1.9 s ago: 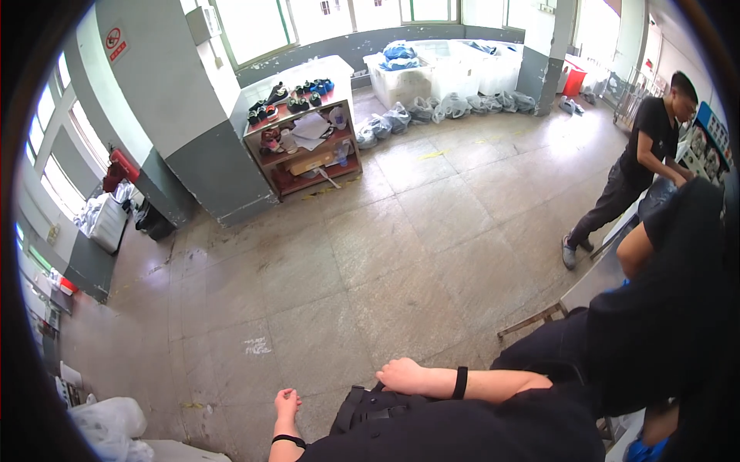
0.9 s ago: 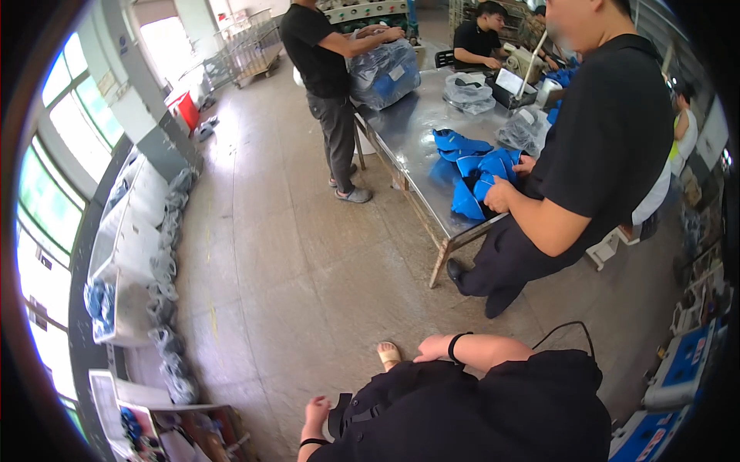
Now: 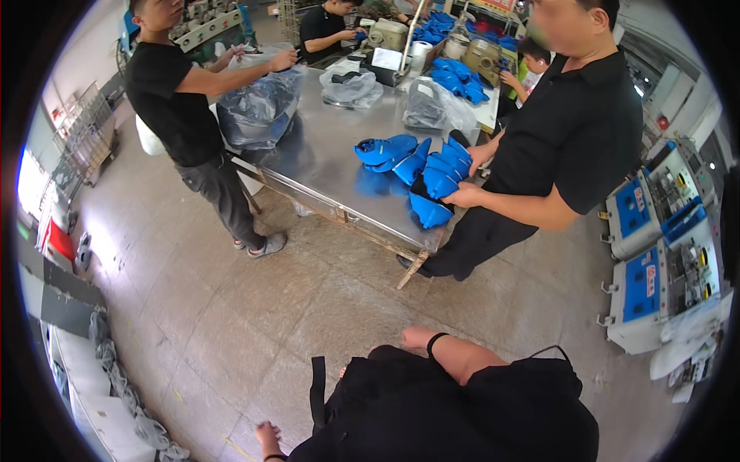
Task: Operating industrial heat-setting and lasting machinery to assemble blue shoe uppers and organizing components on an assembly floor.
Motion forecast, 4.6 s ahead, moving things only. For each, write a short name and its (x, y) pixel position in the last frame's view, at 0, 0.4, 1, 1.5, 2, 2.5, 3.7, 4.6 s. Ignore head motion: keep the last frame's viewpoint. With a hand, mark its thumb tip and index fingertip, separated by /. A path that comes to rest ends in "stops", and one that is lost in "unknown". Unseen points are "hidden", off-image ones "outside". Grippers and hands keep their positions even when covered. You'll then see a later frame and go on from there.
left hand: (264, 412)/(266, 414) (282, 339)/(279, 338) (272, 282)/(268, 284) (276, 226)/(276, 228) (307, 215)/(321, 192) (306, 215)/(319, 192) (304, 215)/(315, 192) (323, 146)/(313, 154)
right hand: (407, 345)/(409, 344) (370, 306)/(373, 307) (351, 232)/(353, 232) (338, 221)/(339, 214) (329, 154)/(333, 146) (346, 235)/(355, 211) (347, 234)/(353, 210) (370, 142)/(365, 146)

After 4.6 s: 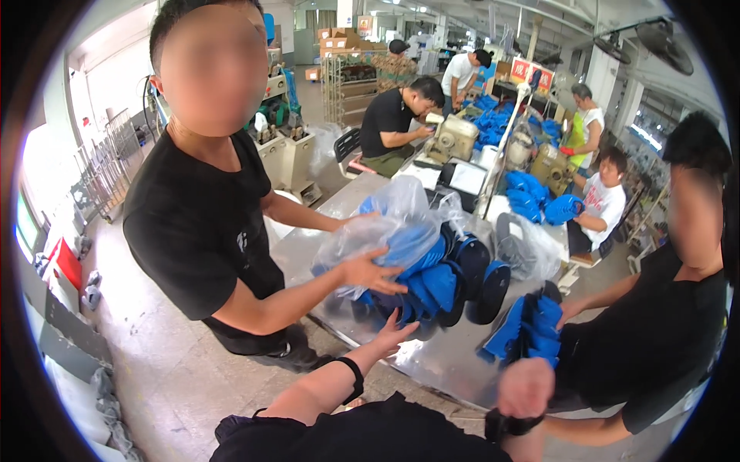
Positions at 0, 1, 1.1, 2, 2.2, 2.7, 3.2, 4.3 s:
stack of blue shoe uppers: hidden (418, 256) (418, 256) (424, 244) (418, 239) (419, 253) (447, 225) (613, 456)
left hand: (422, 325)/(398, 314) (403, 340)/(388, 325) (404, 343)/(391, 322) (423, 288)/(415, 278) (419, 253)/(401, 228) (430, 301)/(429, 267) (446, 261)/(460, 240) (591, 458)/(601, 459)
right hand: (538, 407)/(528, 406) (431, 409)/(457, 382) (433, 407)/(457, 381) (472, 238)/(477, 226) (451, 239)/(457, 218) (440, 236)/(430, 219) (485, 206)/(483, 186) outside

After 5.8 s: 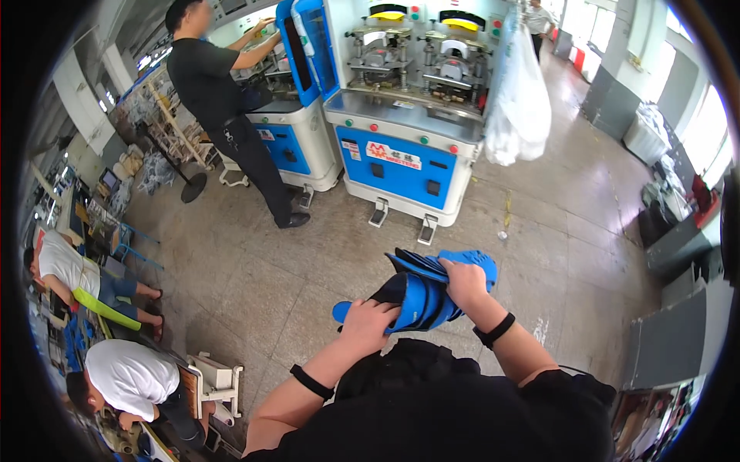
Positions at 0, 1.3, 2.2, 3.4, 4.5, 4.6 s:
stack of blue shoe uppers: (419, 293) (410, 116) (407, 81) stops
blue shoe upper: hidden hidden (463, 89) (460, 24) (465, 20) (465, 20)
left hand: (390, 331)/(399, 314) (371, 123)/(375, 122) (396, 88)/(398, 87) (367, 56)/(385, 61) (363, 73)/(376, 79) (365, 75)/(377, 81)
right hand: (452, 280)/(443, 264) (405, 105)/(414, 96) (470, 98)/(479, 85) (462, 28)/(467, 28) (475, 113)/(477, 123) (471, 119)/(473, 132)

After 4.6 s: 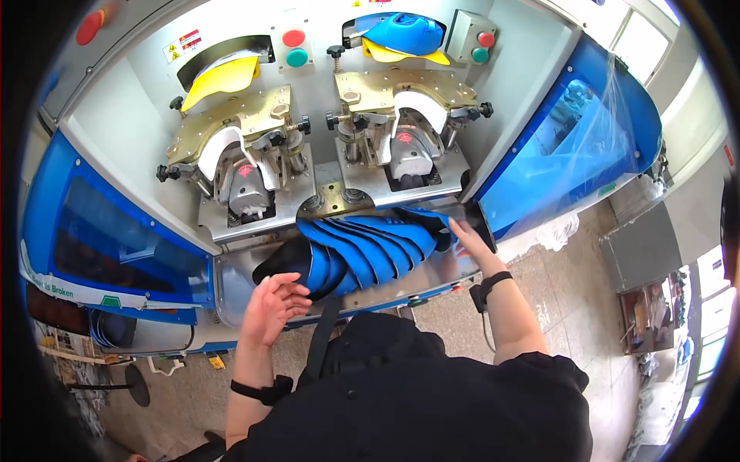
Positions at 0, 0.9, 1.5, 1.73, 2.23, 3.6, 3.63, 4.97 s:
stack of blue shoe uppers: (353, 251) (353, 251) (353, 251) (353, 251) (353, 251) (357, 260) (358, 259) (363, 265)
blue shoe upper: hidden (313, 221) (207, 96) (208, 71) (219, 65) stops
left hand: (261, 278)/(292, 274) (291, 250)/(303, 223) (191, 284)/(215, 265) (184, 294)/(207, 278) (218, 286)/(239, 281) (376, 292)/(363, 271) (376, 292)/(363, 272) (344, 300)/(335, 285)
right hand: (450, 222)/(451, 230) (377, 303)/(367, 283) (214, 110)/(230, 89) (208, 72)/(225, 51) (294, 99)/(301, 90) (406, 261)/(437, 223) (400, 268)/(428, 225) (419, 241)/(429, 225)

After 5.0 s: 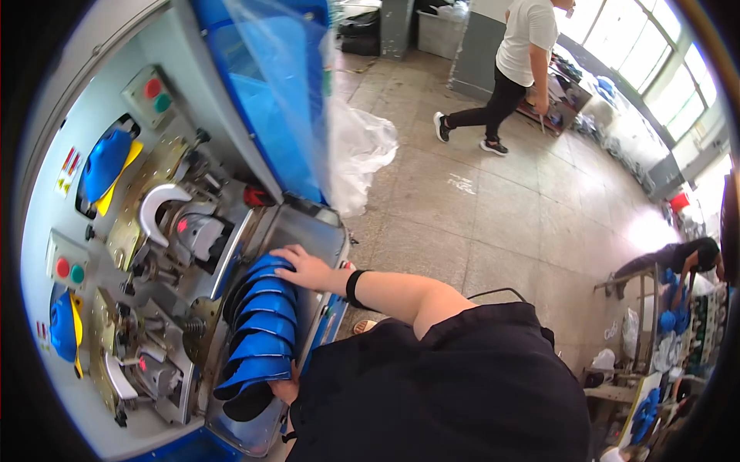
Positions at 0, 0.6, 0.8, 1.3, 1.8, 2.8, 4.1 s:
stack of blue shoe uppers: (261, 333) (265, 303) (264, 308) (264, 307) (268, 303) (271, 307) (263, 319)
left hand: (292, 358)/(275, 355) (248, 361)/(250, 357) (237, 355)/(238, 349) (241, 345)/(237, 345) (261, 350)/(254, 350) (261, 365)/(266, 367) (267, 391)/(280, 398)
right hand: (279, 271)/(275, 250) (295, 240)/(296, 224) (288, 247)/(288, 234) (296, 260)/(293, 244) (298, 259)/(296, 247) (306, 247)/(308, 249) (315, 223)/(320, 236)

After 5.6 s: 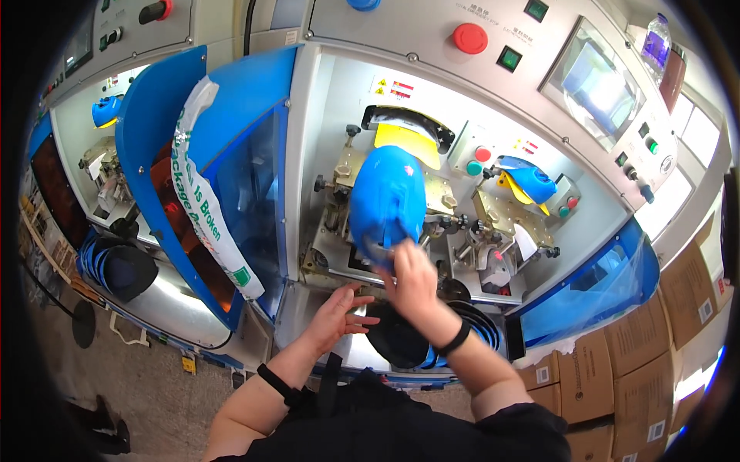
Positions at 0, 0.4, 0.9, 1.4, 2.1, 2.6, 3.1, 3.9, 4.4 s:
blue shoe upper: (388, 206) (380, 260) (377, 254) (376, 255) (386, 262) (385, 253) stops
blue shoe upper: hidden hidden hidden hidden hidden (394, 339) (411, 302) (425, 153) (410, 128)
left hand: (351, 292)/(363, 294) (356, 286)/(367, 286) (348, 277)/(360, 279) (346, 275)/(354, 281) (337, 281)/(349, 290) (324, 287)/(339, 298) (382, 300)/(399, 288) (330, 281)/(363, 278) (297, 306)/(326, 302)
right hand: (379, 265)/(393, 254) (370, 306)/(384, 289) (356, 282)/(369, 254) (355, 285)/(367, 253) (383, 296)/(392, 270) (418, 360)/(417, 355) (464, 316)/(450, 311) (430, 169)/(442, 160) (434, 171)/(445, 161)

